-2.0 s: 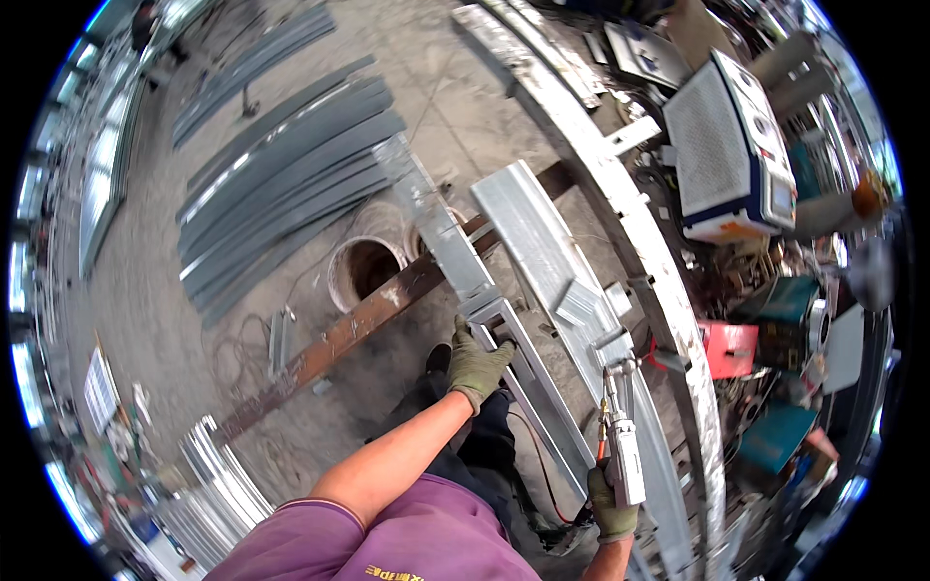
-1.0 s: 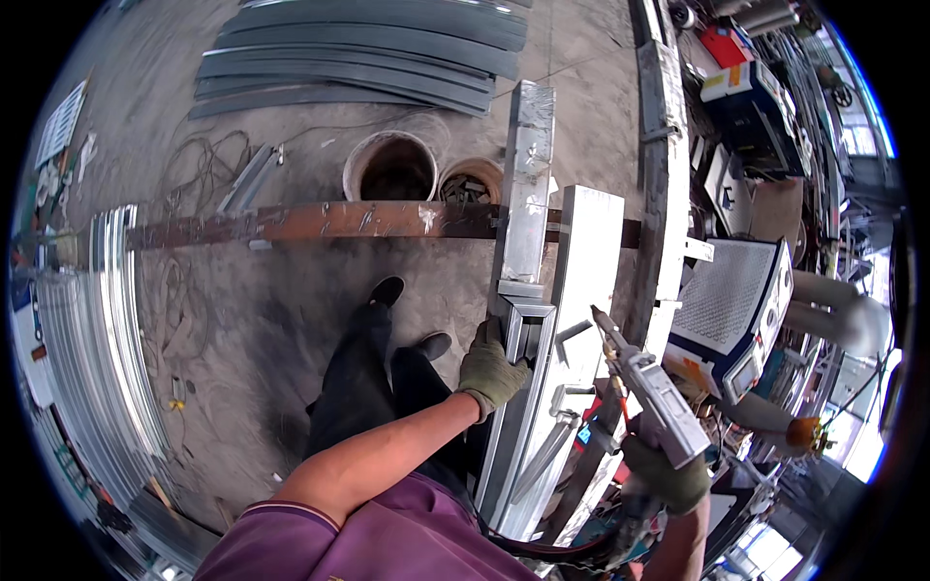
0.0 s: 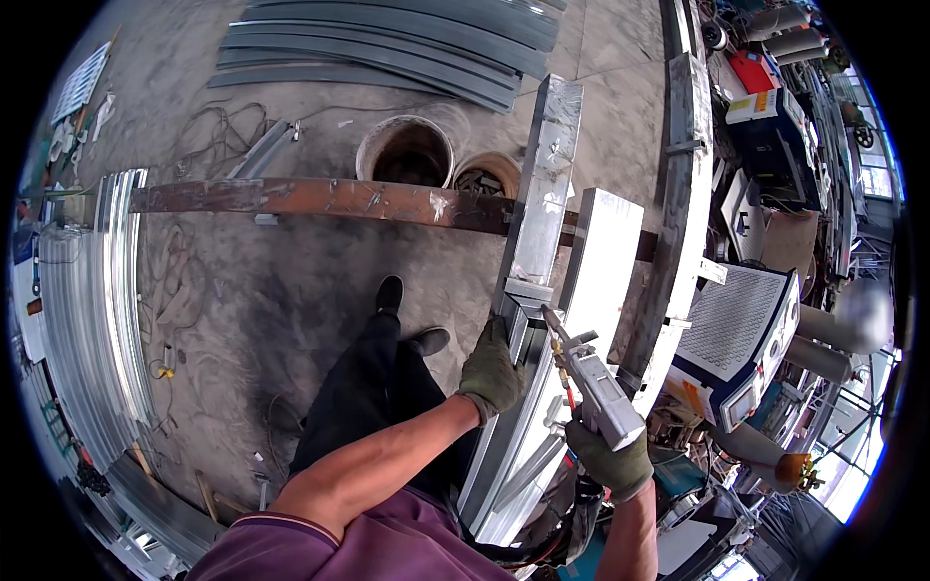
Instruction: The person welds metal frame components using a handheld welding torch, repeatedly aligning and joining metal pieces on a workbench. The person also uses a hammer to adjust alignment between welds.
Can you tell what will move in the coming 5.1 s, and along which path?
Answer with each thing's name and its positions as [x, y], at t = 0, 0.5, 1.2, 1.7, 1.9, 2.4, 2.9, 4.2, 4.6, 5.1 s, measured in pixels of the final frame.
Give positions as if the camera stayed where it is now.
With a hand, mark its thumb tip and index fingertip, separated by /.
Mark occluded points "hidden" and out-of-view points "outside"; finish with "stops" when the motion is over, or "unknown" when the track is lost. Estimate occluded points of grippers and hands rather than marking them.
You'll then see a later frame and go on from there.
silver handheld welding torch: [599, 392] [594, 396] [607, 461] [568, 477] [583, 473] [569, 465] [542, 462] [522, 495] [540, 496] [551, 495]
steel hammer: [533, 465] [533, 465] [533, 465] [533, 465] [533, 465] [533, 465] [533, 465] [674, 460] [612, 315] [592, 298]
long narrow metal frame: [494, 436] [494, 436] [508, 442] [515, 442] [511, 436] [509, 432] [492, 458] stops
right hand: [571, 427]/[579, 412] [569, 430]/[575, 415] [570, 484]/[578, 473] [537, 491]/[542, 485] [551, 484]/[554, 480] [532, 477]/[543, 466] [508, 480]/[522, 466] [664, 469]/[669, 471] [619, 333]/[618, 300] [590, 303]/[587, 279]

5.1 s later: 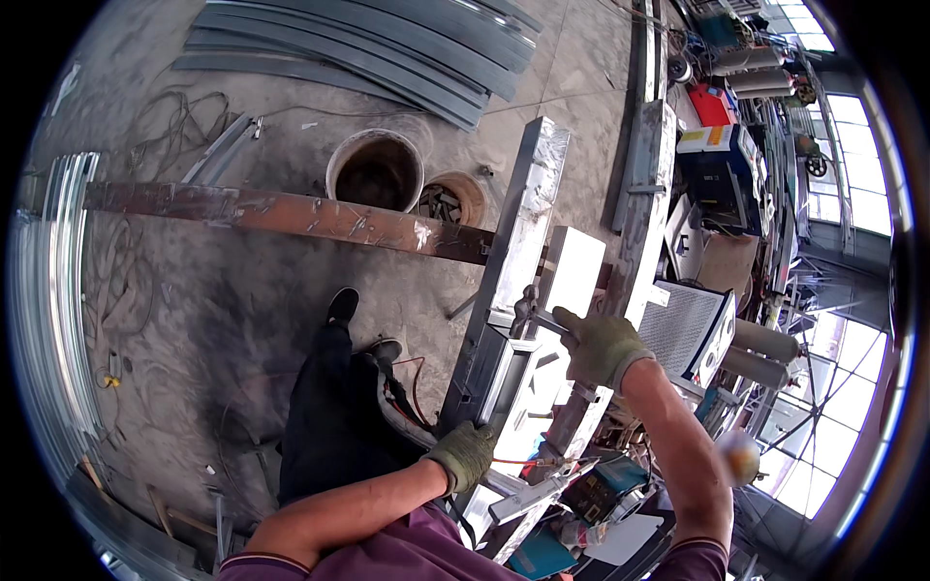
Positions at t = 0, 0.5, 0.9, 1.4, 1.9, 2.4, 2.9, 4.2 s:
silver handheld welding torch: [526, 498] [526, 499] [522, 499] [512, 496] [494, 470] [486, 426] [527, 453] [510, 444]
steel hammer: [570, 333] [571, 334] [620, 256] [653, 364] [515, 495] [491, 478] [516, 478] [516, 478]
left hand: [477, 462]/[477, 450] [478, 466]/[479, 457] [476, 461]/[477, 447] [463, 472]/[468, 451] [467, 476]/[477, 456] [483, 463]/[469, 454] [483, 490]/[486, 472] [482, 374]/[485, 314]
right hand: [567, 336]/[561, 313] [568, 346]/[566, 318] [618, 262]/[616, 241] [648, 374]/[645, 354] [501, 493]/[501, 493] [483, 475]/[496, 470] [508, 459]/[519, 458] [480, 461]/[495, 445]

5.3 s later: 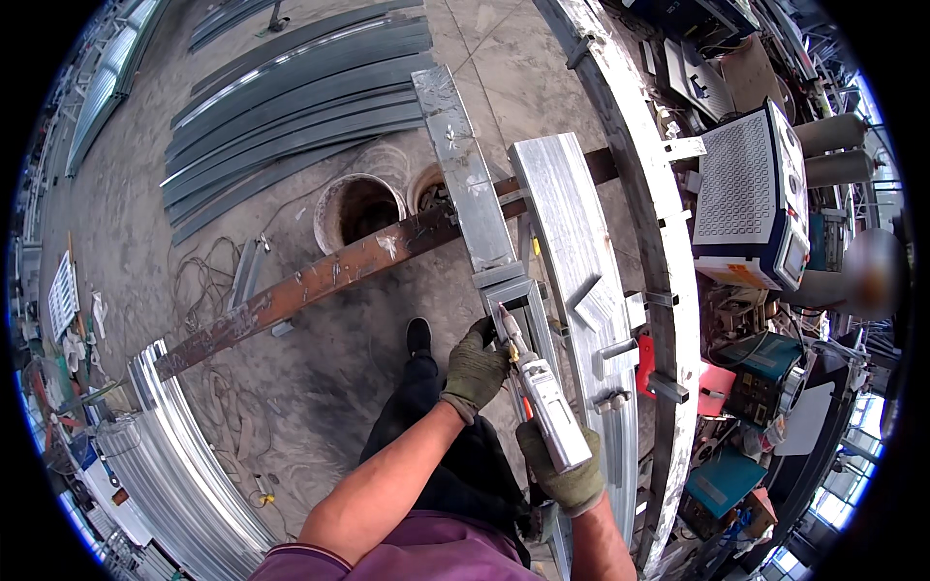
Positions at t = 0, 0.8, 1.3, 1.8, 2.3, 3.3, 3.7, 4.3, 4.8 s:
silver handheld welding torch: [549, 408] [554, 413] [547, 411] [542, 413] [541, 415] [564, 428] [563, 388] [602, 459] [623, 446]
steel hammer: [612, 436] [612, 436] [612, 436] [612, 436] [612, 436] [612, 436] [635, 428] [657, 419] [655, 225]
left hand: [514, 339]/[503, 322] [515, 343]/[503, 319] [514, 342]/[505, 322] [516, 342]/[505, 323] [516, 343]/[506, 326] [514, 342]/[488, 325] [551, 452]/[556, 419] [528, 449]/[536, 423] [554, 440]/[556, 414]
right hand: [521, 436]/[530, 425] [521, 441]/[531, 429] [514, 441]/[525, 429] [511, 440]/[521, 429] [510, 441]/[520, 431] [537, 448]/[540, 443] [524, 444]/[543, 395] [645, 422]/[654, 418] [645, 238]/[639, 213]

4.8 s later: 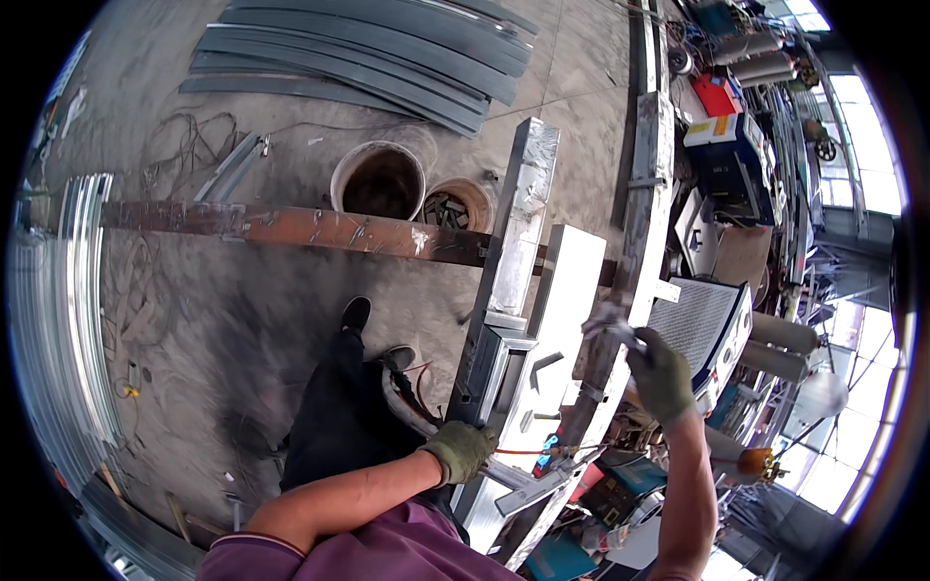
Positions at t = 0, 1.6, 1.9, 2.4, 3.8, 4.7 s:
silver handheld welding torch: [532, 492] [545, 495] [547, 493] [538, 488] [494, 445] [473, 404]
steel hammer: [642, 350] [579, 315] [575, 303] [595, 332] [520, 481] [525, 478]
left hand: [476, 468]/[484, 447] [491, 462]/[496, 447] [490, 461]/[496, 447] [480, 460]/[486, 444] [464, 461]/[472, 433] [406, 368]/[425, 338]
right hand: [632, 355]/[634, 336] [555, 307]/[548, 288] [549, 305]/[543, 286] [570, 328]/[563, 303] [504, 466]/[516, 458] [431, 375]/[475, 380]

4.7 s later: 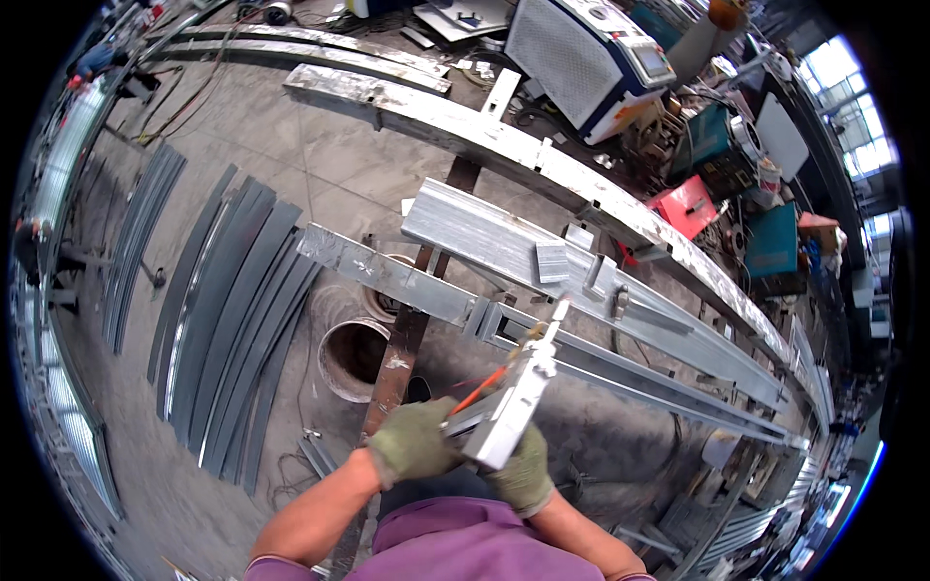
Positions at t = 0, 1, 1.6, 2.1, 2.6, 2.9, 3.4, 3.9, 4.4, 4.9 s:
silver handheld welding torch: [513, 402] [460, 421] [459, 417] [458, 417] [456, 418] [454, 419] [451, 421] [445, 422] [432, 427] [405, 382]
left hand: [465, 445]/[452, 419] [406, 471]/[383, 445] [406, 465]/[383, 440] [403, 462]/[383, 438] [402, 465]/[382, 438] [401, 467]/[382, 439] [397, 468]/[382, 440] [397, 469]/[375, 446] [395, 481]/[380, 458] [408, 466]/[397, 442]
right hand: [463, 446]/[485, 407] [420, 460]/[432, 430] [420, 454]/[432, 427] [418, 454]/[427, 429] [418, 455]/[426, 430] [418, 456]/[425, 432] [414, 459]/[423, 432] [411, 457]/[420, 434] [402, 463]/[415, 431] [421, 471]/[431, 441]

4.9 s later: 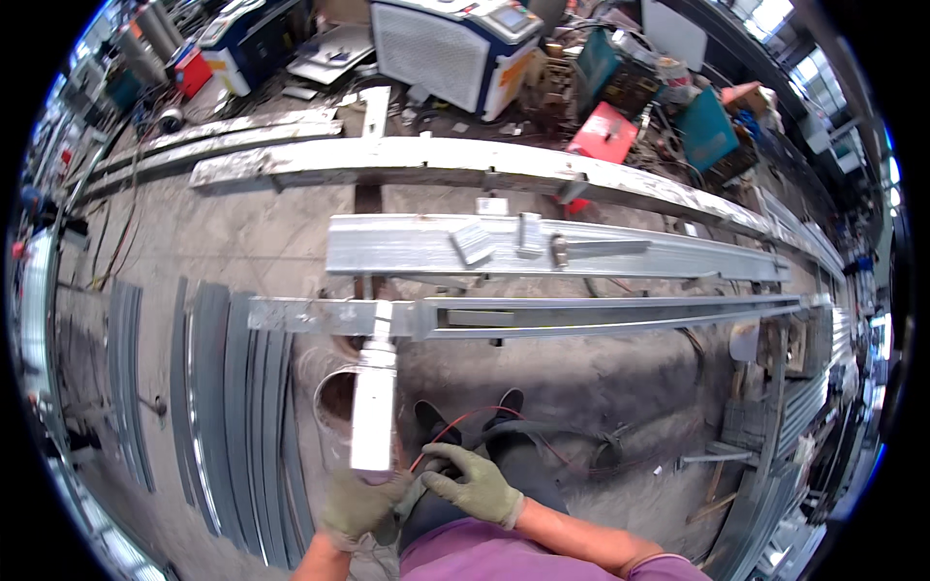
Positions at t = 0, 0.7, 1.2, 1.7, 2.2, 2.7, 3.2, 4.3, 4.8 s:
silver handheld welding torch: [373, 404] [432, 354] [596, 284] [581, 312] [698, 305] [701, 300] [704, 301] [732, 278] [701, 298]
long narrow metal frame: [632, 312] [632, 312] [632, 312] [632, 312] [638, 344] [585, 332] [580, 323] [630, 314] [677, 343]
left hand: [406, 481]/[391, 462] [492, 368]/[488, 348] [604, 333]/[584, 322] [573, 366]/[579, 341] [698, 322]/[683, 322] [688, 333]/[673, 318] [700, 330]/[686, 315] [722, 317]/[706, 308] [712, 333]/[693, 335]
right hand: [424, 482]/[425, 451] [606, 411]/[606, 395] [669, 381]/[665, 375] [709, 351]/[713, 345] [724, 331]/[721, 331] [722, 320]/[713, 304] [721, 312]/[713, 297] [737, 316]/[732, 309] [762, 321]/[758, 315]

